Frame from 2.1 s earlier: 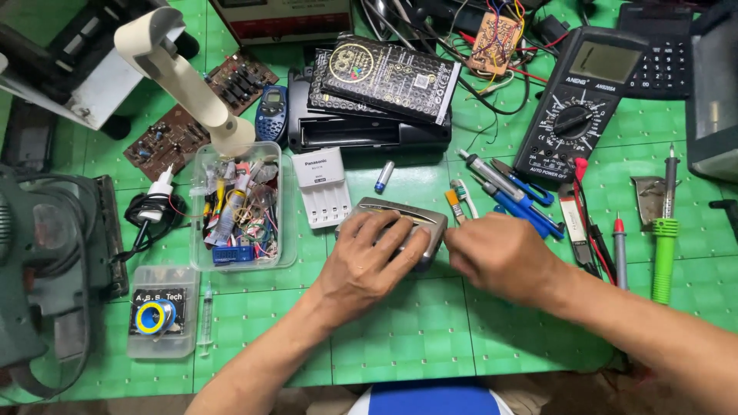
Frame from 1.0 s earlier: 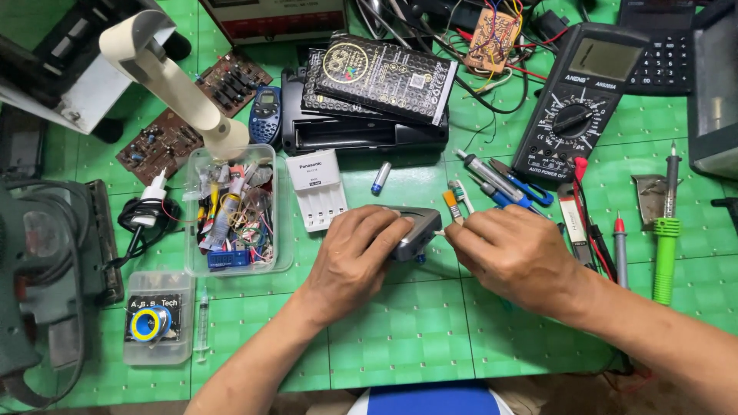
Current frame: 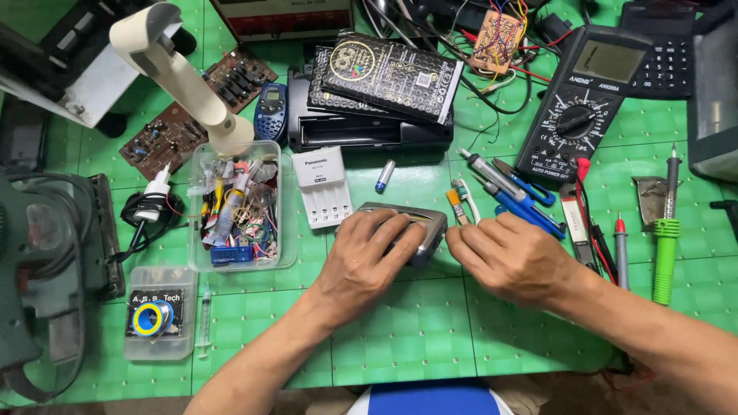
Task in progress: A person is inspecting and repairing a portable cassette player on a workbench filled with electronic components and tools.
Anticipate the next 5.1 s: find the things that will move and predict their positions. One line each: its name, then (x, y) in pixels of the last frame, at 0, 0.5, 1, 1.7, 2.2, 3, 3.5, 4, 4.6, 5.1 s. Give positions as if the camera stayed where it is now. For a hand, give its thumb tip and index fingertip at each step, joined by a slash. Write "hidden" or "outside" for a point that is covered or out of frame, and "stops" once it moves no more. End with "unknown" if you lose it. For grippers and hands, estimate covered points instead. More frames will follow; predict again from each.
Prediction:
left hand: (410, 238)/(425, 224) (419, 248)/(431, 232) (417, 245)/(429, 232) (412, 240)/(426, 227) (407, 237)/(423, 221) (409, 236)/(424, 225) (397, 233)/(418, 221) (389, 236)/(409, 211) (392, 238)/(407, 208) (386, 231)/(413, 218)
right hand: (459, 238)/(456, 235) (453, 234)/(454, 249) (451, 234)/(453, 253) (450, 245)/(451, 239) (455, 233)/(463, 232) (450, 232)/(452, 241) (445, 230)/(447, 232) (443, 225)/(451, 225) (443, 222)/(451, 228) (441, 222)/(444, 223)

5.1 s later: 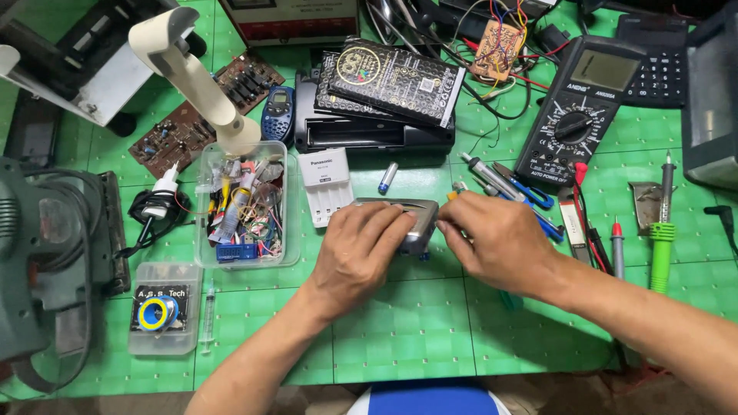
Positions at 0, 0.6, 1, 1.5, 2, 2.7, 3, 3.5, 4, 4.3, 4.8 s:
white cotton swab: hidden hidden hidden (478, 213) (477, 227) (444, 227) (451, 228) (462, 229) (471, 230) (471, 228) (471, 224)
left hand: (389, 229)/(415, 216) (385, 230)/(407, 212) (395, 237)/(410, 213) (377, 230)/(394, 204) (401, 232)/(393, 203) (400, 233)/(402, 209) (401, 235)/(416, 221) (406, 231)/(416, 223) (411, 234)/(420, 224) (402, 234)/(417, 221) (397, 235)/(404, 197)
right hand: (442, 222)/(445, 223) (448, 222)/(448, 227) (446, 223)/(451, 225) (469, 213)/(468, 212) (467, 225)/(461, 223) (456, 219)/(452, 223) (448, 224)/(457, 230) (447, 227)/(449, 233) (449, 228)/(457, 231) (448, 223)/(450, 227) (448, 225)/(457, 228)

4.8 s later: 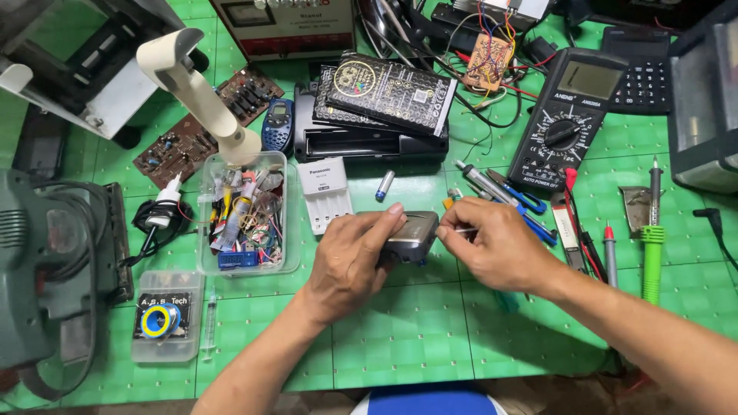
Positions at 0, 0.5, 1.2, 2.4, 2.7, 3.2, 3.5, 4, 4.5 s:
grey portable cassette player: (395, 234) (392, 234) (396, 237) (400, 230) (405, 233) (406, 233) (391, 219) (404, 228) (409, 234)
white cotton swab: (464, 229) (458, 232) (457, 236) (438, 231) (450, 227) (469, 221) (479, 217) (449, 234) hidden
left hand: (392, 241)/(398, 204) (390, 242)/(402, 209) (390, 243)/(399, 203) (402, 246)/(396, 207) (397, 245)/(400, 220) (385, 248)/(404, 221) (364, 238)/(383, 210) (397, 244)/(391, 212) (383, 249)/(400, 222)
right hand: (441, 231)/(451, 233) (440, 231)/(447, 234) (442, 234)/(446, 237) (447, 221)/(444, 227) (447, 226)/(452, 237) (443, 226)/(451, 232) (468, 218)/(472, 217) (456, 233)/(459, 230) (450, 234)/(447, 231)

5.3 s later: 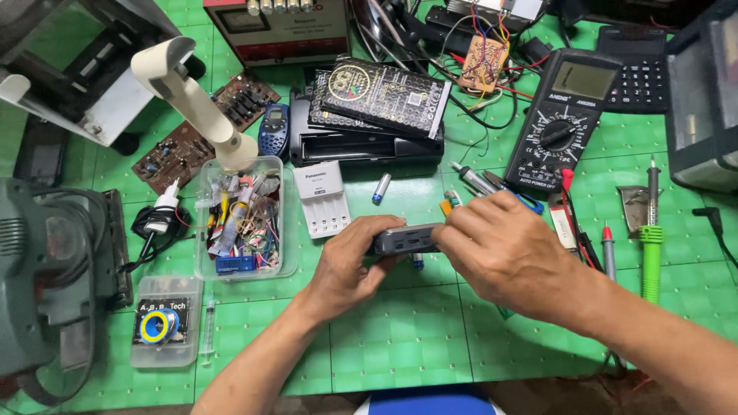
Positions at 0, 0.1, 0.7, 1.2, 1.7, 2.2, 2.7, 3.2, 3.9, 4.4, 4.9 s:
grey portable cassette player: (408, 239) (408, 238) (401, 238) (402, 237) (397, 235) (392, 235) (391, 237) (394, 237) (403, 240) (402, 240) (400, 229)
white cotton swab: hidden hidden hidden hidden (442, 236) (455, 239) hidden hidden hidden hidden (477, 226)
left hand: (396, 253)/(399, 227) (399, 253)/(398, 226) (400, 245)/(405, 228) (396, 250)/(402, 225) (382, 243)/(404, 222) (399, 240)/(411, 232) (396, 243)/(410, 229) (389, 244)/(411, 227) (400, 250)/(410, 230) (387, 251)/(405, 226) (393, 245)/(388, 214)
right hand: (439, 234)/(447, 238) (440, 234)/(445, 237) (439, 232)/(446, 232) (438, 235)/(446, 240) (438, 235)/(438, 230) (439, 235)/(444, 239) (437, 238)/(440, 241) (442, 242)/(441, 240) (440, 237)/(444, 239) (439, 235)/(442, 237) (476, 225)/(475, 221)

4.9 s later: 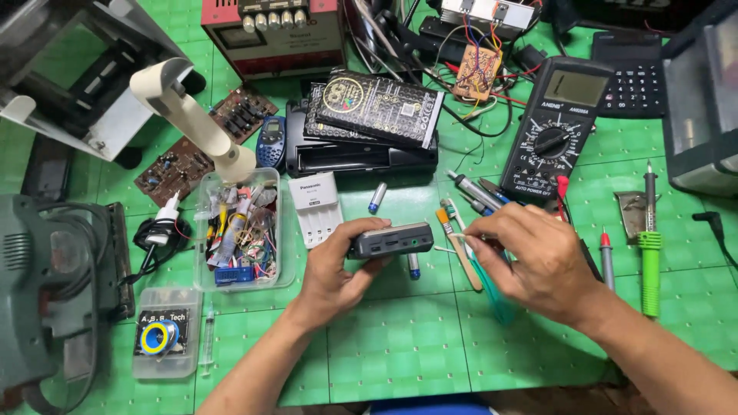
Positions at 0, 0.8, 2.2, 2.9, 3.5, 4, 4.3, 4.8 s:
grey portable cassette player: (392, 240) (394, 244) (394, 246) (397, 246) (402, 248) (396, 247) (397, 253) (393, 258)
white cotton swab: (467, 236) (423, 250) (438, 245) (411, 218) (410, 219) (417, 217) (417, 220) (411, 227)
left hand: (386, 255)/(380, 225) (392, 260)/(382, 227) (390, 262)/(381, 232) (394, 261)/(389, 231) (394, 265)/(394, 233) (395, 263)/(388, 227) (399, 266)/(390, 233) (395, 272)/(385, 241)
right hand: (466, 236)/(465, 232) (432, 254)/(428, 246) (446, 247)/(445, 242) (429, 244)/(412, 228) (432, 251)/(410, 230) (414, 258)/(406, 227) (414, 265)/(406, 238) (407, 267)/(398, 242)

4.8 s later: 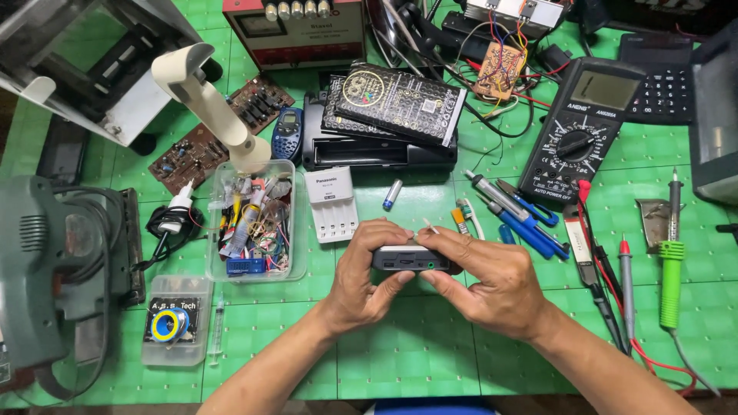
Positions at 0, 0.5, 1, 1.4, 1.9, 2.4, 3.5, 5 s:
grey portable cassette player: (412, 258) (409, 258) (413, 257) (422, 256) (425, 252) (422, 238) (408, 213) (394, 237)
white cotton swab: (431, 227) (440, 229) (440, 224) hidden hidden hidden (457, 244) (444, 268)
left hand: (413, 272)/(404, 240) (401, 270)/(396, 240) (410, 271)/(402, 236) (393, 267)/(404, 236) (398, 245)/(403, 213) (390, 235)/(399, 242) (423, 247)/(393, 211) (367, 210)/(378, 215)
right hand: (426, 268)/(417, 242) (437, 277)/(432, 242) (431, 277)/(430, 237) (442, 274)/(443, 237) (464, 228)/(453, 216) (459, 212)/(446, 229) (427, 235)/(418, 247) (414, 270)/(418, 280)

